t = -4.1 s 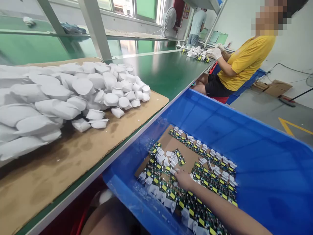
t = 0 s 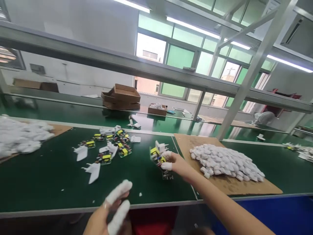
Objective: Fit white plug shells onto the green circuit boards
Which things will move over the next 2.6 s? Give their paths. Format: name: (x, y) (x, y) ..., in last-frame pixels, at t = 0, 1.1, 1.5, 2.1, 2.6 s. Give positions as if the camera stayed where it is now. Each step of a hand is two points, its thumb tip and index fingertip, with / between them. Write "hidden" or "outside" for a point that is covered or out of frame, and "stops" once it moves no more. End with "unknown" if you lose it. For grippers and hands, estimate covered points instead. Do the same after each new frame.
green circuit board with white plug: (156, 155) (137, 175) (138, 178) (127, 178) (127, 168)
green circuit board with white plug: (166, 170) (163, 173) (161, 182) (151, 180) (145, 175)
left hand: (125, 199)/(128, 184) (148, 175)/(139, 166) (146, 177)/(146, 172) (130, 168)/(133, 169) (129, 174)/(130, 169)
right hand: (160, 165)/(158, 159) (152, 178)/(155, 175) (162, 177)/(153, 181) (147, 171)/(144, 178) (144, 169)/(147, 166)

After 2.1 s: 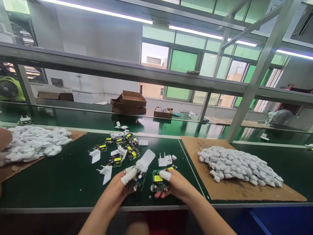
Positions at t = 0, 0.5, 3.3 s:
green circuit board with white plug: (137, 179) (137, 170) hidden
green circuit board with white plug: (160, 181) (155, 177) hidden
right hand: (157, 172)/(153, 179) (153, 171)/(156, 168) unknown

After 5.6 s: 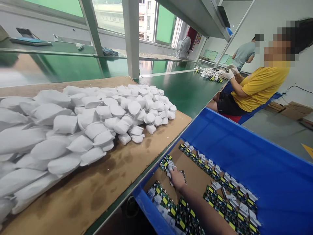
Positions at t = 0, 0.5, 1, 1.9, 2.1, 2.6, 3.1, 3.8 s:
green circuit board with white plug: (165, 164) (180, 165) hidden hidden hidden hidden hidden hidden
green circuit board with white plug: (169, 159) (183, 173) hidden hidden hidden hidden hidden hidden
right hand: (169, 174)/(170, 170) (192, 165)/(189, 165) unknown

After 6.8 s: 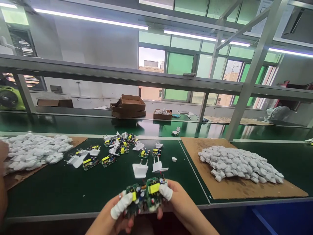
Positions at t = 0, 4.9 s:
left hand: (135, 193)/(137, 202) (245, 221)/(238, 204)
right hand: (157, 186)/(150, 193) outside

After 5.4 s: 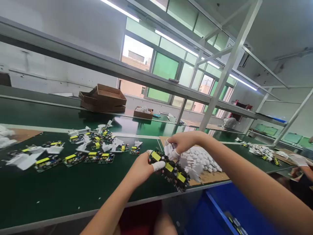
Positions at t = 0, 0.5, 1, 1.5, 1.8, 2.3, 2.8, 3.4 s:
green circuit board with white plug: (156, 159) (106, 189) (119, 188) (114, 195) (90, 205) (5, 202) (5, 202) hidden
green circuit board with white plug: (169, 170) (123, 197) (139, 184) (134, 191) (126, 196) (78, 194) (71, 201) (61, 183)
green circuit board with white plug: (181, 180) (138, 203) (158, 179) (153, 187) (143, 189) (105, 186) (102, 189) hidden
strip of three circuit boards with plugs: (188, 168) (147, 179) (151, 174) (155, 169) stops
left hand: (164, 166)/(160, 161) (115, 191)/(108, 191) (124, 184)/(117, 185) (120, 188)/(115, 184) (91, 196)/(95, 193) (52, 182)/(62, 187) (83, 191)/(81, 203) (54, 186)/(51, 181)
right hand: (173, 157)/(169, 153) (136, 174)/(125, 164) (155, 179)/(152, 171) (147, 186)/(149, 177) (146, 182)/(141, 176) (106, 175)/(105, 176) (105, 176)/(100, 190) unknown

